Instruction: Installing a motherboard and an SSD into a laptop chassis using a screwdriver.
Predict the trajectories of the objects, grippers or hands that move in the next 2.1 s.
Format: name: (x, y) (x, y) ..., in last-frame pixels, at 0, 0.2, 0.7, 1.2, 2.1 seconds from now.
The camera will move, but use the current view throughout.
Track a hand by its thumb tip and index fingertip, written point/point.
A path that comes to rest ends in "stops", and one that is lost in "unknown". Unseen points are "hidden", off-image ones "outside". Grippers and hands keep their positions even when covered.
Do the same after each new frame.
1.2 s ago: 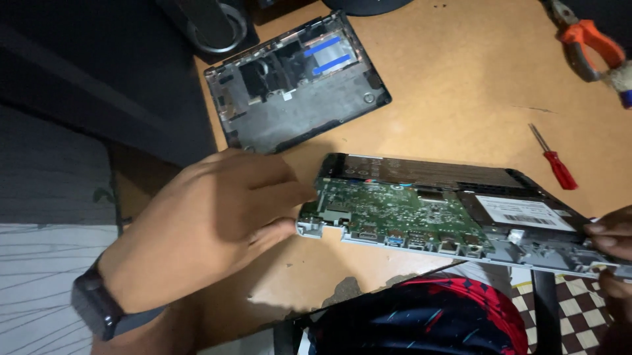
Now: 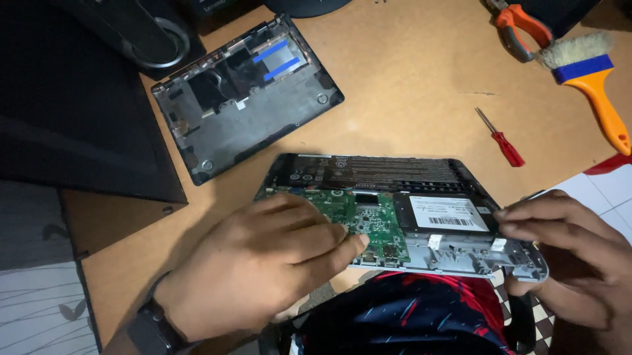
left hand: (330, 251)/(360, 237) (333, 251)/(358, 238) (343, 251)/(350, 244) (344, 258)/(353, 241) (339, 252)/(353, 241)
right hand: (510, 286)/(506, 227) (504, 287)/(500, 224) (500, 286)/(510, 210) (502, 288)/(493, 218) (494, 261)/(480, 209)

